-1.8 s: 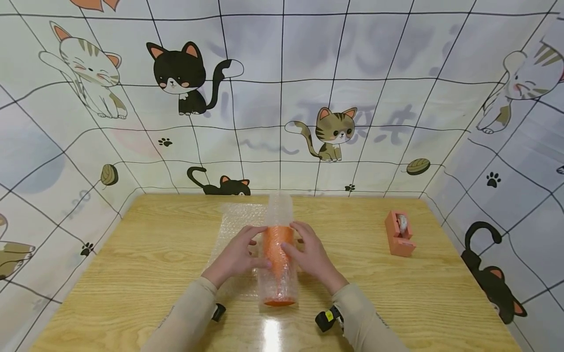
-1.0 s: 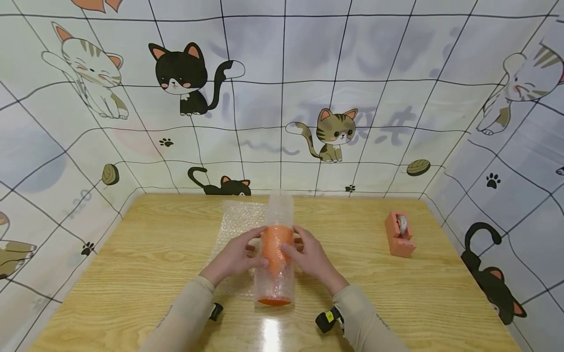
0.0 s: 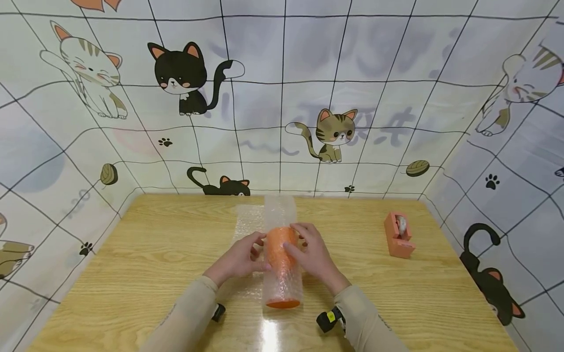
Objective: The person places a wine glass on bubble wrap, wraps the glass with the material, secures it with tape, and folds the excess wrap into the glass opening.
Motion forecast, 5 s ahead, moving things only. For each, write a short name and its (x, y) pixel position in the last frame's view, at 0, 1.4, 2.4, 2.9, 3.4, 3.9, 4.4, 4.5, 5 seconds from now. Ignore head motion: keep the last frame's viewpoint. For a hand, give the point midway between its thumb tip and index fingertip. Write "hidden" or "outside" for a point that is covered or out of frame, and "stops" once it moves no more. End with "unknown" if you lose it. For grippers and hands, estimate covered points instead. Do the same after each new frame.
left hand: (274, 252) (283, 254) (274, 244) (282, 242) (281, 244) (274, 246) (268, 248) (267, 248) (263, 249)

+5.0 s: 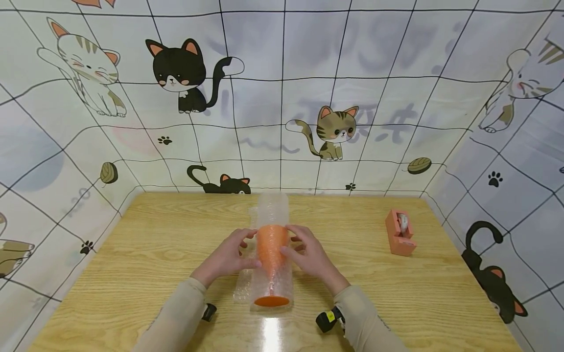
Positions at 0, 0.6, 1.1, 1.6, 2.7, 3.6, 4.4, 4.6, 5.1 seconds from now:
orange wine glass: (272, 264) (269, 265) (268, 265) (267, 265) (263, 264) (277, 263) (282, 262) stops
clear bubble wrap sheet: (270, 251) (267, 252) (267, 251) (266, 252) (263, 251) (276, 250) (281, 249) stops
right hand: (287, 237) (284, 238) (282, 239) (281, 238) (281, 241) (293, 234) (300, 233) stops

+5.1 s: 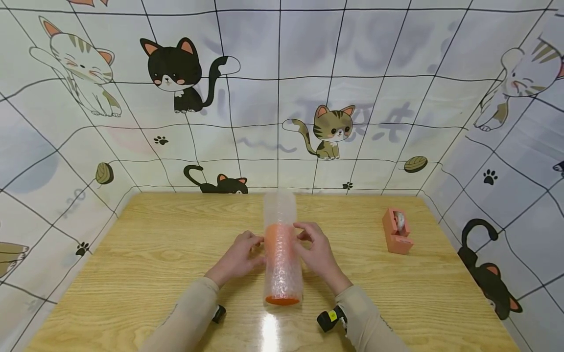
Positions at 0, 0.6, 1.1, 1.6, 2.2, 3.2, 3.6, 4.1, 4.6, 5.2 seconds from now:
left hand: (270, 251) (270, 253) (276, 235) (275, 240) (270, 240) (274, 245) (268, 243) (282, 240) (287, 244) (286, 245)

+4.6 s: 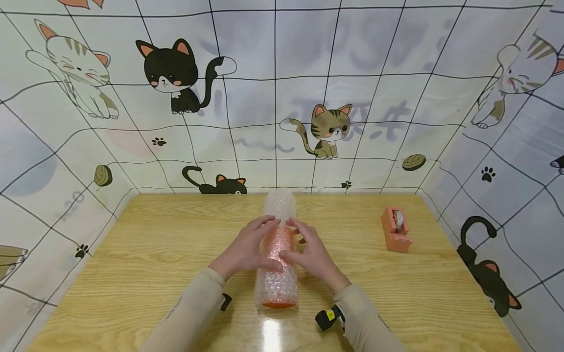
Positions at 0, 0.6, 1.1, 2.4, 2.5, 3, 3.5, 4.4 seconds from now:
right hand: (288, 235) (297, 234) (321, 231) (406, 232) (405, 233) (402, 238) (402, 237) (411, 231)

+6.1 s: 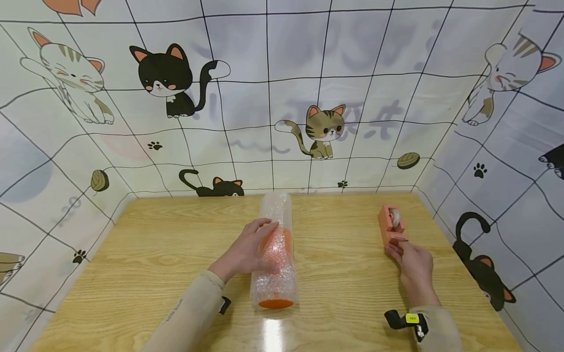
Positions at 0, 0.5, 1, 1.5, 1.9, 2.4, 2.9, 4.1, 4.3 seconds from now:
strip of clear tape: (397, 240) (396, 244) (394, 247) (388, 249) (368, 247) (350, 243) (330, 241) (284, 238) (282, 237)
right hand: (404, 241) (404, 244) (399, 249) (394, 251) (373, 251) (353, 250) (336, 246) (293, 243) (291, 243)

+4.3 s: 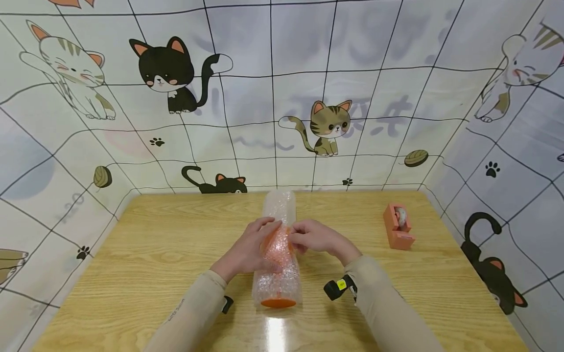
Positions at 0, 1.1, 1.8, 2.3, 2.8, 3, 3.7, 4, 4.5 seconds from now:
left hand: (285, 245) (285, 245) (283, 245) (283, 244) (284, 245) (284, 245) (285, 245) (284, 245) (275, 231)

